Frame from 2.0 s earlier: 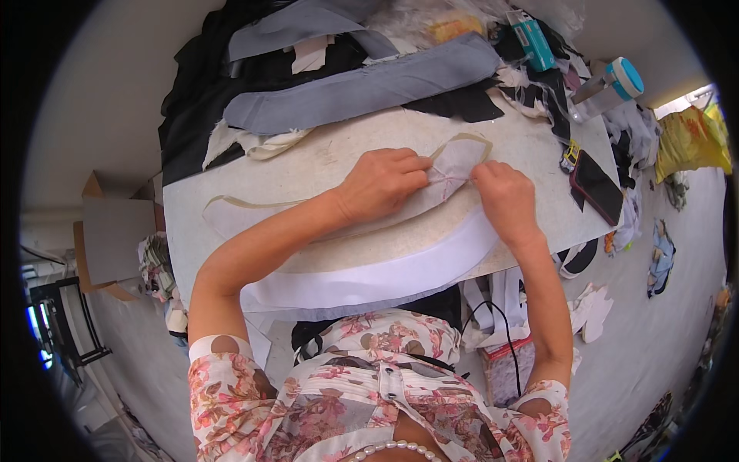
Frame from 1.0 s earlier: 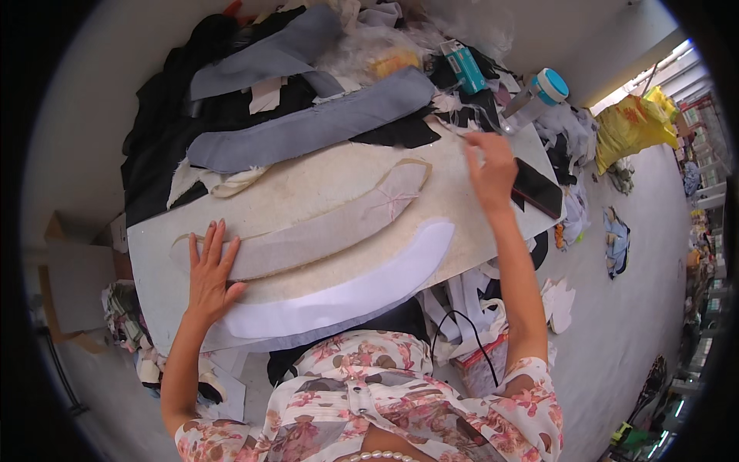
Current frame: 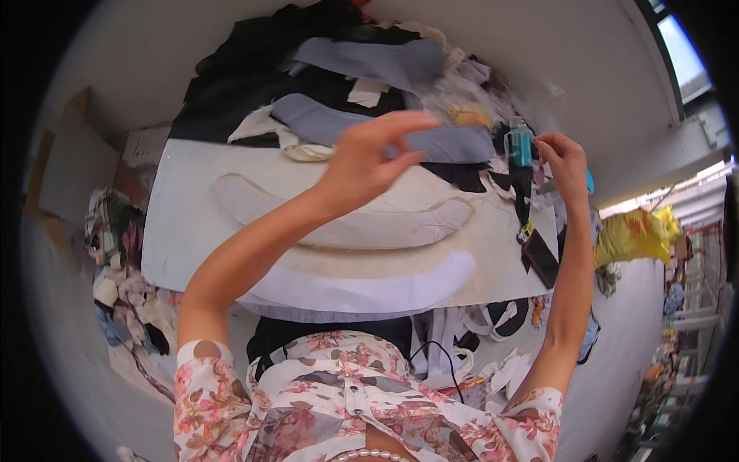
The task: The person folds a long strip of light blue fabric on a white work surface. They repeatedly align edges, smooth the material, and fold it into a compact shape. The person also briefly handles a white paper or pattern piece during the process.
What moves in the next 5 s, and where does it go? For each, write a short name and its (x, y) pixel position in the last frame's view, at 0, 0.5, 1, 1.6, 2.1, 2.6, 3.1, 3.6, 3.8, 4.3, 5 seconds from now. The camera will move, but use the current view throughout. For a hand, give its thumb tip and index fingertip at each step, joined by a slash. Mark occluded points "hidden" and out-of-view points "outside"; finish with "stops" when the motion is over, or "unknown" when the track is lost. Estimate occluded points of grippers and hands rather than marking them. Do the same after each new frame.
stack of curved pale grey fabric pieces: (352, 231) (352, 231) (352, 231) (321, 220) (311, 224) (301, 227) stops
thin translucent white tie strip: (514, 136) (311, 159) (230, 171) (242, 165) (264, 171) (242, 232) (238, 237) (259, 224) (271, 208) (256, 217) (263, 200)
left hand: (416, 159)/(435, 123) (272, 168)/(260, 183) (201, 184)/(188, 178) (248, 201)/(229, 182) (238, 193)/(234, 165) (208, 242)/(199, 231) (207, 272)/(209, 260) (249, 241)/(243, 245) (262, 221)/(264, 222) (258, 217)/(261, 209) (249, 204)/(249, 208)
right hand: (538, 143)/(536, 142) (349, 153)/(350, 155) (262, 161)/(265, 160) (250, 162)/(250, 159) (270, 181)/(262, 187) (282, 181)/(278, 181) (288, 179)/(284, 176) (285, 161)/(284, 160) (269, 173)/(269, 171) (232, 199)/(232, 196) (270, 187)/(271, 190)

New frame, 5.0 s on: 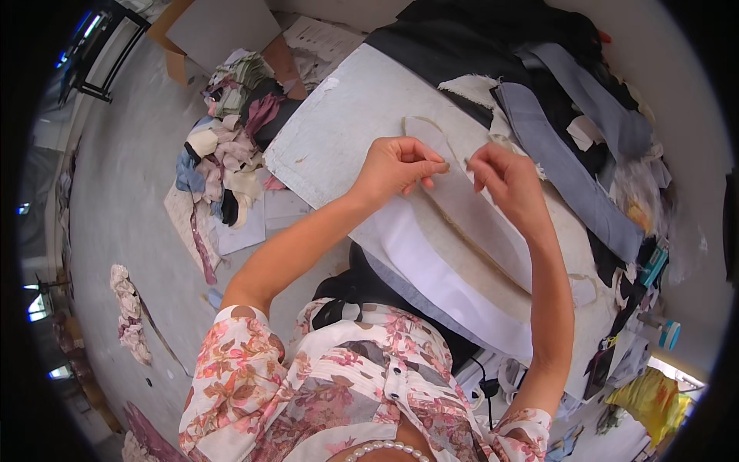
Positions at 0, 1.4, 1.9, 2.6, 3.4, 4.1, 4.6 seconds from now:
left hand: (439, 164)/(436, 167) (433, 175)/(440, 171) (423, 192)/(417, 190) (449, 162)/(447, 170) (447, 175)/(450, 170) (437, 168)/(445, 164) (439, 159)/(449, 154)
right hand: (473, 165)/(471, 168) (469, 175)/(467, 169) (481, 165)/(481, 165) (485, 170)/(485, 171) (473, 175)/(467, 166) (460, 167)/(456, 160) (459, 170)/(454, 165)

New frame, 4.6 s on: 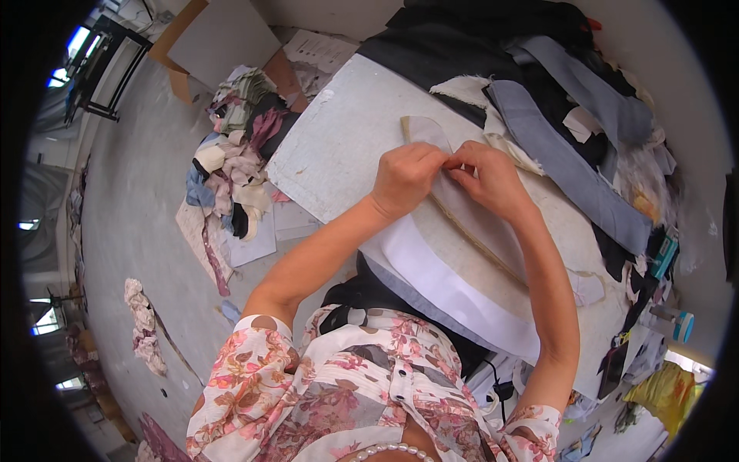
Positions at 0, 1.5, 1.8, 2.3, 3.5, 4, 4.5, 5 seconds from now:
thin translucent white tie strip: hidden hidden hidden hidden (625, 277) (633, 289) (600, 234) (568, 221)
left hand: (435, 162)/(444, 157) (415, 176)/(416, 175) (413, 180)/(416, 178) (425, 160)/(445, 138) (438, 119)/(452, 110) (638, 286)/(624, 277) (576, 149)/(572, 166) (564, 219)/(560, 205)
right hand: (456, 172)/(451, 167) (461, 158)/(457, 155) (469, 156)/(462, 151) (435, 230)/(429, 186) (624, 286)/(627, 284) (635, 296)/(640, 292) (615, 280)/(614, 285) (588, 234)/(587, 233)

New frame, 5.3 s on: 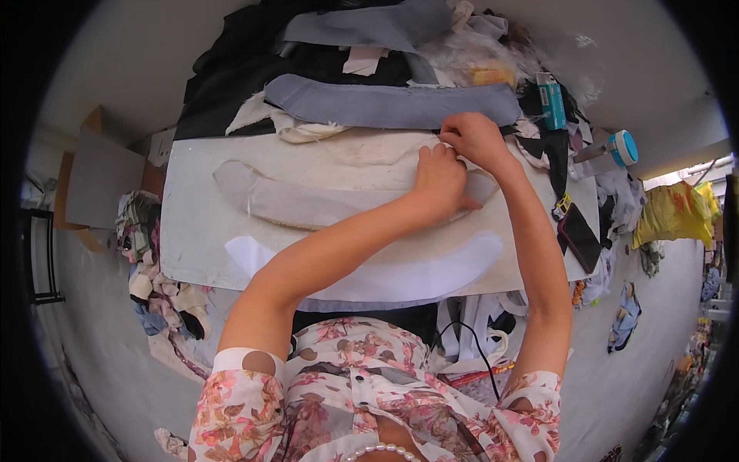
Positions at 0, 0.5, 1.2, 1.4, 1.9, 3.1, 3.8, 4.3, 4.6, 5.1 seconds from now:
stack of curved pale grey fabric pieces: (346, 208) (363, 216) (371, 200) stops
thin translucent white tie strip: (398, 156) (417, 177) (445, 211) (435, 212) (426, 224) (415, 190) (418, 199) (424, 193) (426, 187) (409, 194)
left hand: (469, 204)/(450, 178) (472, 207)/(481, 166) (404, 135)/(414, 121) (357, 146)/(362, 141) (363, 139)/(367, 138) (415, 195)/(413, 192) (407, 193)/(414, 185) (411, 188)/(411, 183) (412, 189)/(411, 183) (387, 187)/(382, 179)
right hand: (445, 137)/(448, 137) (464, 156)/(463, 156) (448, 226)/(453, 219) (445, 225)/(451, 220) (436, 257)/(435, 253) (443, 149)/(435, 146) (431, 201)/(428, 196) (437, 189)/(433, 181) (437, 192)/(436, 180) (437, 224)/(441, 226)

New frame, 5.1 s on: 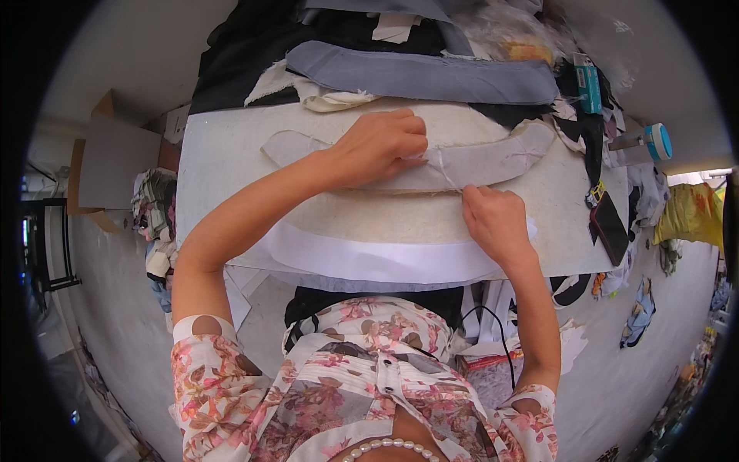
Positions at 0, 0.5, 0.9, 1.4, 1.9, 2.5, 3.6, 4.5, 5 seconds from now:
thin translucent white tie strip: (442, 170) (452, 179) (453, 182) (459, 178) (446, 189) (458, 159) (454, 166) (442, 170) hidden
left hand: (418, 161)/(414, 152) (458, 164)/(445, 166) (445, 187)/(450, 179) (446, 177)/(448, 174) (438, 174)/(448, 170) (441, 162)/(446, 159) (421, 171)/(430, 161) (380, 186)/(389, 133) (316, 175)/(323, 138)
right hand: (470, 202)/(474, 204) (466, 198)/(472, 201) (461, 193)/(461, 195) (471, 190)/(472, 189) (454, 202)/(463, 207) (466, 164)/(463, 150) (482, 171)/(482, 163) (489, 163)/(487, 124) (516, 160)/(502, 130)

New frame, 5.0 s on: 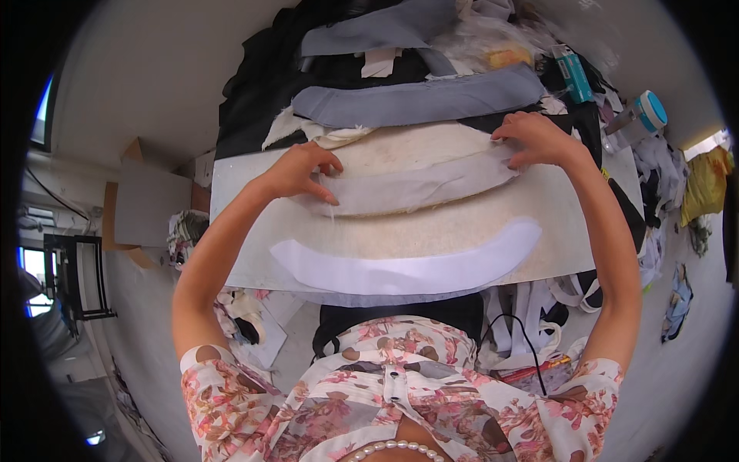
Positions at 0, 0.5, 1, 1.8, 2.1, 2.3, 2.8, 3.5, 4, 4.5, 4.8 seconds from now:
stack of curved pale grey fabric pieces: (416, 189) (417, 199) (386, 207) (239, 313) (257, 382) (297, 401) (341, 418) (332, 425) (332, 425) hidden hidden
left hand: (331, 205)/(335, 172) (333, 215)/(325, 187) (308, 227)/(306, 207) (242, 380)/(236, 380) (296, 442)/(295, 445) (357, 449)/(359, 452) (414, 452)/(419, 451) (425, 457)/outside (432, 431)/(440, 449) (294, 425)/(284, 428) (203, 323)/(189, 318)
right hand: (515, 165)/(497, 138) (524, 174)/(524, 149) (523, 151)/(510, 130) (236, 188)/(224, 189) (214, 292)/(207, 293) (244, 343)/(239, 345) (289, 390)/(289, 390) (288, 385)/(277, 384) (241, 280)/(236, 289) (311, 139)/(295, 140) (429, 179)/(425, 176)

